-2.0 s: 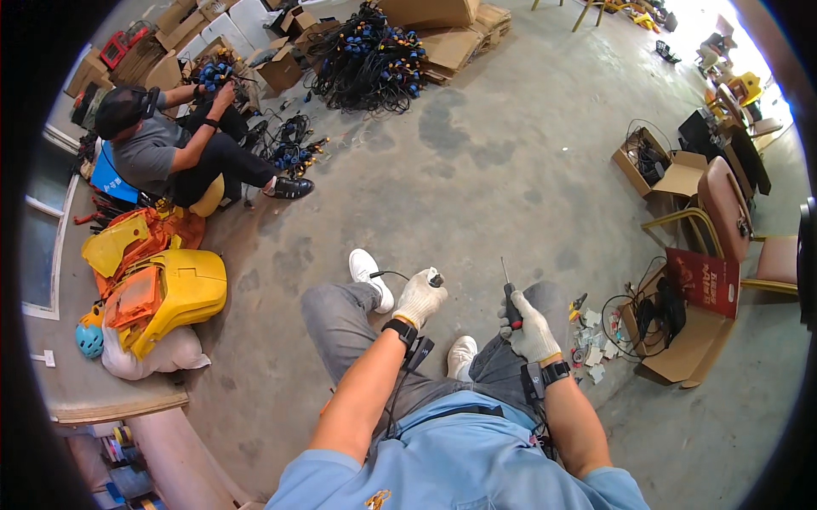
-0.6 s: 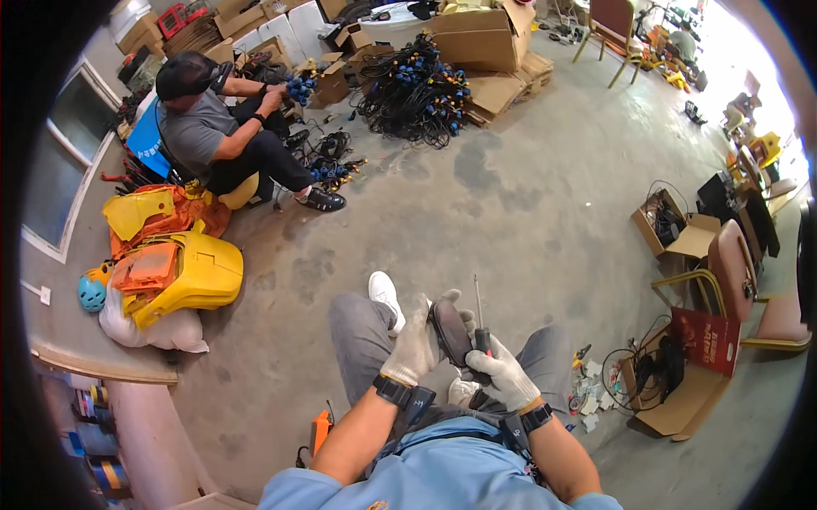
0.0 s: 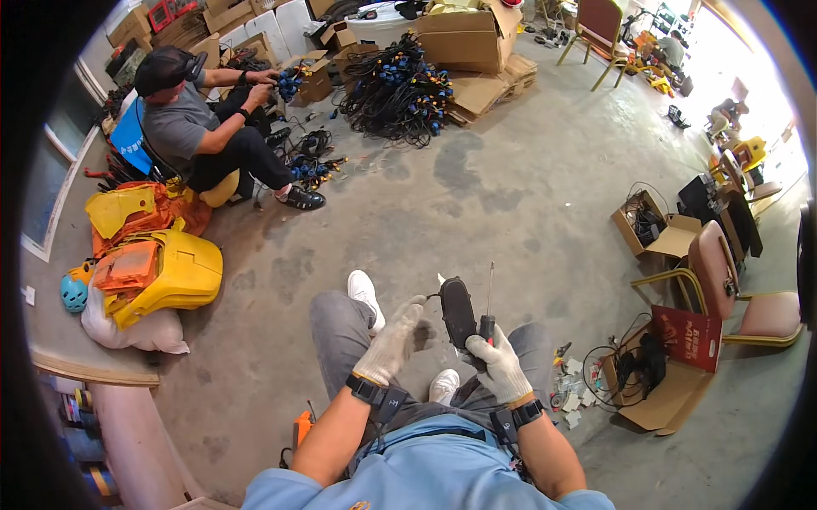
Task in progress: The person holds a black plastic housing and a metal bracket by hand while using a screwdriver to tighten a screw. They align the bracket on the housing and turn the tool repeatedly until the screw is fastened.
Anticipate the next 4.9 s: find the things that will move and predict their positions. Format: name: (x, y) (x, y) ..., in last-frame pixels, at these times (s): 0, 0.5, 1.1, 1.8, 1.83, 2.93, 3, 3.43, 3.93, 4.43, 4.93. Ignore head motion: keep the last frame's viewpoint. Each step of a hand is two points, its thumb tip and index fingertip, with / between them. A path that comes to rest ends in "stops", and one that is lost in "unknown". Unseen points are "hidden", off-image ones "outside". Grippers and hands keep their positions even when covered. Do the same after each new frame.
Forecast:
black and red screwdriver: (488, 321) (449, 338) (501, 332) (460, 361) (460, 361) (472, 366) (474, 367) (474, 369) (474, 368) (472, 364) (471, 356)
black plastic housing with metal bracket: (458, 314) (423, 335) (408, 337) (411, 345) (411, 345) (415, 354) (415, 355) (416, 356) (416, 355) (413, 355) (411, 350)
left hand: (412, 305)/(427, 305) (406, 307)/(432, 311) (396, 300)/(430, 324) (397, 305)/(429, 331) (397, 306)/(429, 332) (413, 321)/(433, 339) (415, 323)/(435, 341) (418, 327)/(435, 343) (418, 327)/(434, 346) (418, 326)/(429, 344) (410, 318)/(426, 338)
right hand: (469, 342)/(471, 330) (449, 357)/(445, 351) (507, 342)/(495, 344) (475, 368)/(465, 363) (475, 368)/(465, 363) (489, 370)/(477, 373) (490, 370)/(479, 377) (489, 375)/(479, 379) (489, 376)/(480, 374) (482, 375)/(482, 360) (501, 353)/(490, 359)

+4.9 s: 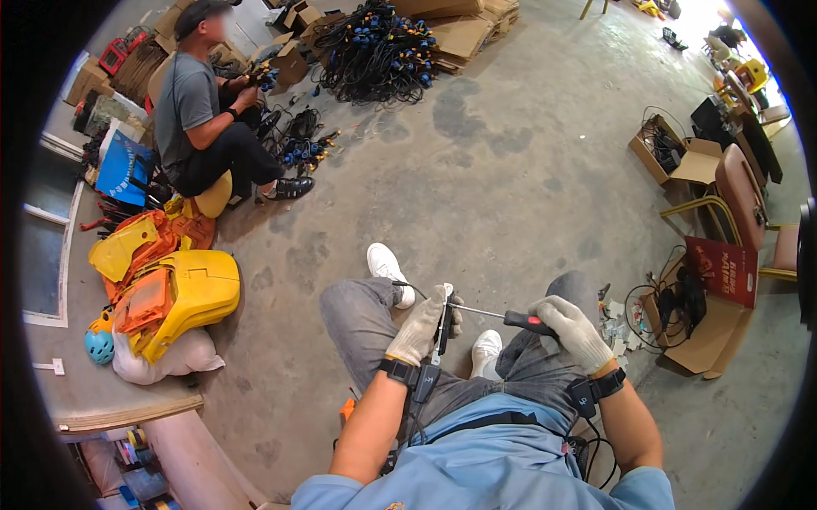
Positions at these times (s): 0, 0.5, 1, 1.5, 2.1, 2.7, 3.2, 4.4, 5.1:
right hand: (543, 311)/(531, 319) (544, 306)/(534, 308) (546, 299)/(535, 310) (545, 301)/(534, 307) (545, 311)/(537, 300) (550, 305)/(543, 290) (549, 302)/(540, 293) stops

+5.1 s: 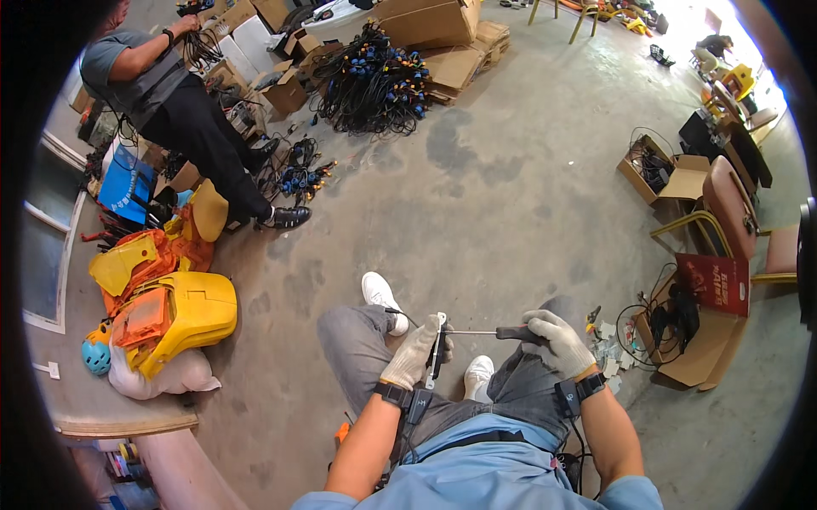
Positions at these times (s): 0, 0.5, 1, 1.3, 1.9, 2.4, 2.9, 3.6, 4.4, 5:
black and red screwdriver: (502, 333) (502, 331) (507, 331) (506, 332) (511, 324) (519, 311) (520, 310) (500, 330) (490, 337) (492, 338)
black plastic housing with metal bracket: (438, 349) (438, 347) (427, 339) (428, 340) (427, 339) (428, 329) (423, 321) (430, 328) stops
left hand: (430, 316)/(450, 332) (430, 316)/(448, 330) (396, 306)/(440, 316) (400, 306)/(443, 319) (399, 306)/(442, 318) (397, 298)/(438, 307) (395, 299)/(427, 300) (414, 308)/(437, 311) (420, 309)/(441, 313) (423, 309)/(437, 320)
right hand: (532, 326)/(526, 323) (532, 323)/(523, 322) (538, 319)/(529, 320) (536, 320)/(527, 320) (535, 338)/(532, 319) (537, 342)/(531, 318) (535, 340)/(532, 316) (532, 324)/(517, 325) (516, 342)/(508, 330) (516, 344)/(511, 331)

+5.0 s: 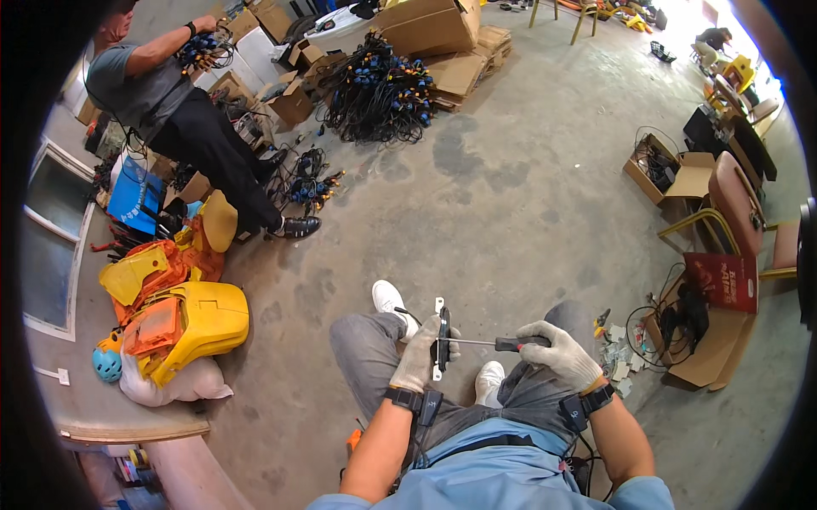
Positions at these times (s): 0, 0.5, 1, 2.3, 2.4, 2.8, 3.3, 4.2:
left hand: (433, 316)/(447, 327) (438, 319)/(450, 327) (436, 320)/(448, 328) (445, 322)/(455, 326) (449, 322)/(458, 327) (435, 322)/(443, 334) stops
right hand: (524, 349)/(519, 337) (526, 345)/(519, 345) (534, 332)/(520, 343) (539, 335)/(531, 334) (542, 336)/(536, 328) (530, 330)/(519, 335) (529, 333)/(520, 341) (530, 331)/(520, 332)

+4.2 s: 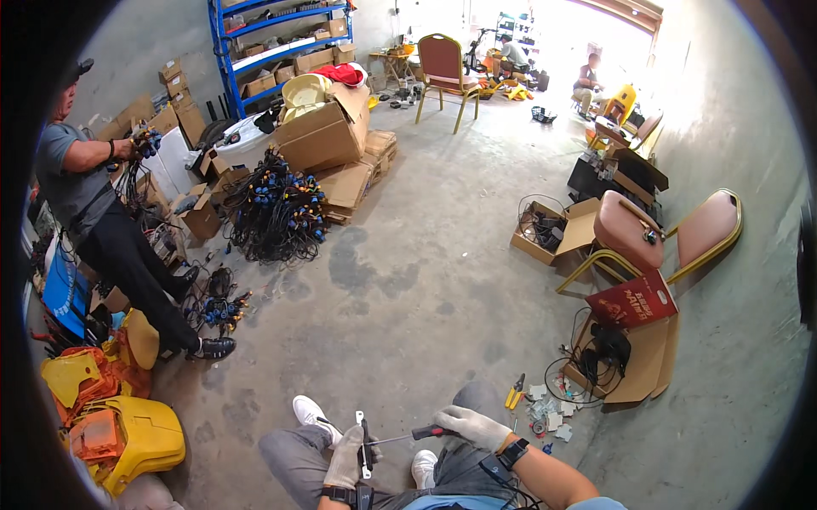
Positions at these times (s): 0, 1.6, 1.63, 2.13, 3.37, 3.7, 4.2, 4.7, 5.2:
black and red screwdriver: (417, 433) (425, 433) (424, 432) (426, 431) (427, 429) (427, 428) (421, 417) (392, 423) (390, 429)
black plastic housing with metal bracket: (366, 445) (372, 444) (371, 444) (372, 443) (374, 443) (373, 443) (377, 440) (379, 438) (387, 439)
left hand: (357, 429)/(367, 437) (363, 427)/(373, 430) (364, 426)/(374, 430) (364, 426)/(374, 428) (365, 426)/(374, 429) (365, 426)/(374, 431) (365, 427)/(374, 426) (371, 427)/(380, 424) (384, 430)/(389, 424)
right hand: (439, 417)/(432, 420) (448, 419)/(442, 421) (449, 418)/(444, 419) (448, 421)/(443, 416) (449, 417)/(444, 412) (451, 412)/(444, 414) (436, 432)/(424, 425) (393, 438)/(398, 428) (392, 441)/(397, 432)

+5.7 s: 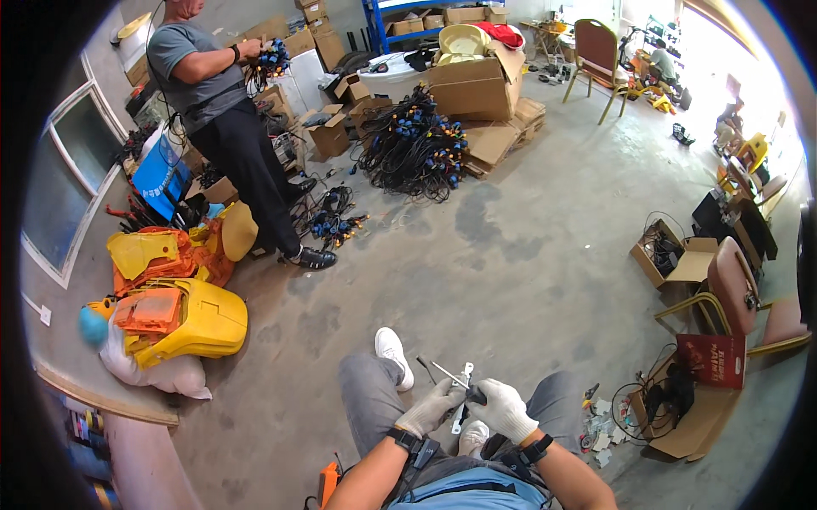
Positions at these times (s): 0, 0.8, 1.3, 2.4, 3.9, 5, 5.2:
black and red screwdriver: (471, 391) (508, 375) (520, 368) stops
black plastic housing with metal bracket: (463, 398) (451, 391) (452, 390) (423, 395) (421, 397) (418, 397) (426, 395)
left hand: (465, 392)/(469, 382) (447, 376)/(454, 377) (445, 375)/(452, 378) (415, 372)/(440, 375) (407, 375)/(431, 378) (404, 378)/(428, 379) (413, 375)/(438, 379)
right hand: (470, 403)/(478, 395) (497, 385)/(498, 391) (506, 374)/(508, 380) (518, 376)/(515, 381) stops

